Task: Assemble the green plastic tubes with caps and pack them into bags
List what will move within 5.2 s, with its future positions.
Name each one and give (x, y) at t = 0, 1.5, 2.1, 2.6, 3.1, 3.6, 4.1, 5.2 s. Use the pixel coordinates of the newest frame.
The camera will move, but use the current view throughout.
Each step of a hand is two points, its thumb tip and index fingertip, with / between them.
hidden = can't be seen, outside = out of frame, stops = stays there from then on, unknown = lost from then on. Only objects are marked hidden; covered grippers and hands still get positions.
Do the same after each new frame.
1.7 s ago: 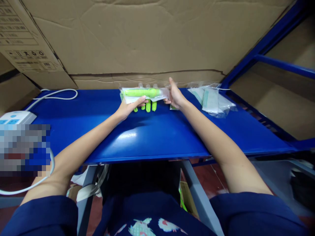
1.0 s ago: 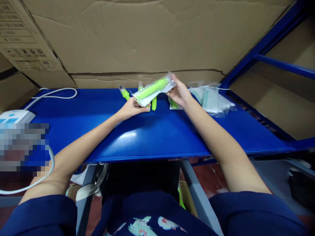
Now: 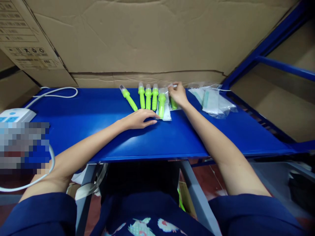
green tube with clear cap: (155, 98) (152, 100) (153, 108) (145, 108) (136, 110) (127, 106) (119, 95) (113, 84)
clear bag with white insert: (211, 100) (211, 100) (211, 100) (211, 100) (211, 100) (207, 96) (190, 84) (151, 96)
left hand: (156, 123)/(160, 120) (143, 109)/(146, 107) (144, 108)/(146, 108) (140, 92)/(141, 93) (137, 92)/(140, 96) (131, 87)/(138, 94) (107, 73)/(119, 84) (100, 72)/(103, 78)
right hand: (165, 85)/(167, 85) (149, 101)/(151, 107) (151, 104)/(147, 101) (144, 101)/(140, 98) (170, 86)/(171, 82) (198, 95)/(215, 90) (182, 90)/(196, 73) (153, 104)/(147, 87)

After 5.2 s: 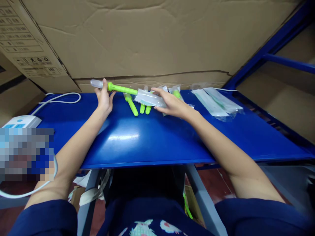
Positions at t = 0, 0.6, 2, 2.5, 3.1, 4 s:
green tube with clear cap: (116, 88) (135, 91) (152, 99) (153, 105) (152, 107) (153, 108)
clear bag with white insert: (154, 100) (152, 100) (153, 100) (153, 107) (152, 108) (152, 109)
left hand: (102, 77)/(105, 83) (130, 87)/(116, 74) (130, 86)/(134, 81) (144, 97)/(136, 91) (139, 93)/(133, 91) (136, 91)/(123, 83)
right hand: (156, 108)/(150, 90) (152, 108)/(147, 90) (151, 105)/(148, 92) (148, 110)/(145, 96) (146, 111)/(148, 110) (145, 112)/(147, 110)

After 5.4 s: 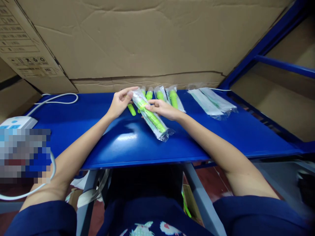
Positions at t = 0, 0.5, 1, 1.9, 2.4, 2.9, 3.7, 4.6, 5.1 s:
green tube with clear cap: (149, 113) (151, 114) (155, 114) (154, 113) (159, 101) (159, 97) (154, 105) stops
clear bag with white insert: (151, 116) (154, 118) (157, 116) (156, 114) (159, 101) (159, 97) (153, 107) stops
green tube with clear cap: (149, 96) (149, 96) (149, 96) (149, 96) (149, 96) (149, 96) (144, 101) (142, 89) (141, 79)
clear bag with white insert: (205, 103) (205, 103) (205, 103) (205, 103) (205, 103) (205, 103) (209, 104) (197, 94) (161, 98)
left hand: (134, 91)/(139, 89) (139, 96)/(140, 94) (137, 106)/(141, 103) (137, 103)/(141, 102) (137, 100)/(136, 93) (145, 118)/(150, 111) (143, 115)/(146, 109) unknown
right hand: (142, 107)/(143, 110) (142, 109)/(144, 111) (148, 108)/(149, 115) (147, 106)/(147, 113) (154, 93)/(157, 95) (158, 101)/(162, 90) (184, 87)/(185, 84) (187, 92)/(194, 89) (152, 106)/(155, 85)

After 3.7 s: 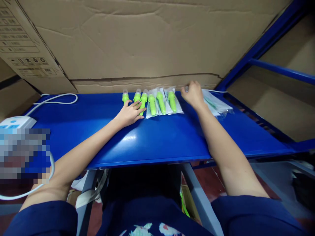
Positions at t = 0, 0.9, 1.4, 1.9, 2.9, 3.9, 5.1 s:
green tube with clear cap: (143, 102) (142, 90) (140, 81) (153, 92) (173, 94) (158, 96) (156, 98)
clear bag with white insert: (207, 105) (195, 95) (160, 98) (158, 106) hidden (123, 123) (124, 128)
right hand: (182, 89)/(183, 86) (185, 93)/(192, 90) (151, 107)/(154, 86) (166, 79)/(166, 77) (173, 80)/(175, 86) (160, 81)/(162, 89) (156, 86)/(160, 89)

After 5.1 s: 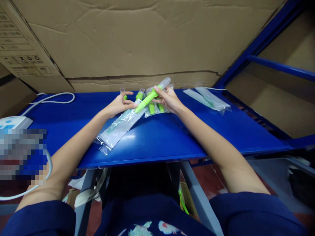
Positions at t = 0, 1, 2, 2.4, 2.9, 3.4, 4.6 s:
green tube with clear cap: (152, 96) (139, 103) (133, 109) (127, 116) (135, 116) (138, 118) (144, 122)
clear bag with white insert: (121, 127) (124, 120) (126, 118) (124, 120) (134, 121) (138, 123) (146, 127)
left hand: (138, 106)/(134, 94) (137, 108)/(137, 95) (139, 104)/(137, 95) (138, 103)/(136, 94) (139, 98)/(133, 91) (141, 99)/(139, 97) (138, 100)/(137, 94)
right hand: (153, 84)/(158, 87) (154, 87)/(157, 88) (147, 90)/(152, 93) (146, 98)/(145, 100) (140, 96)/(144, 93) (141, 103)/(145, 100) (145, 100)/(143, 96)

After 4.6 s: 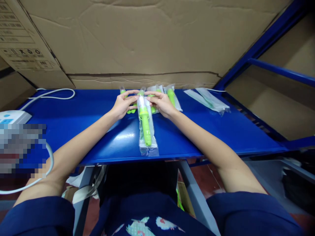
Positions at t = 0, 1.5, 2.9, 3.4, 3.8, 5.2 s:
green tube with clear cap: (145, 121) (144, 111) (144, 113) (144, 111) (148, 111) (150, 103)
clear bag with white insert: (146, 125) (145, 115) (146, 116) (146, 115) (149, 114) (151, 106)
left hand: (139, 98)/(139, 92) (140, 88)/(140, 91) (142, 87)/(138, 97) (143, 85)/(139, 95) (143, 86)/(138, 99) (144, 90)/(142, 104)
right hand: (146, 99)/(144, 95) (146, 86)/(147, 91) (142, 92)/(146, 86) (143, 87)/(147, 95) (143, 87)/(146, 95) (155, 78)/(156, 90)

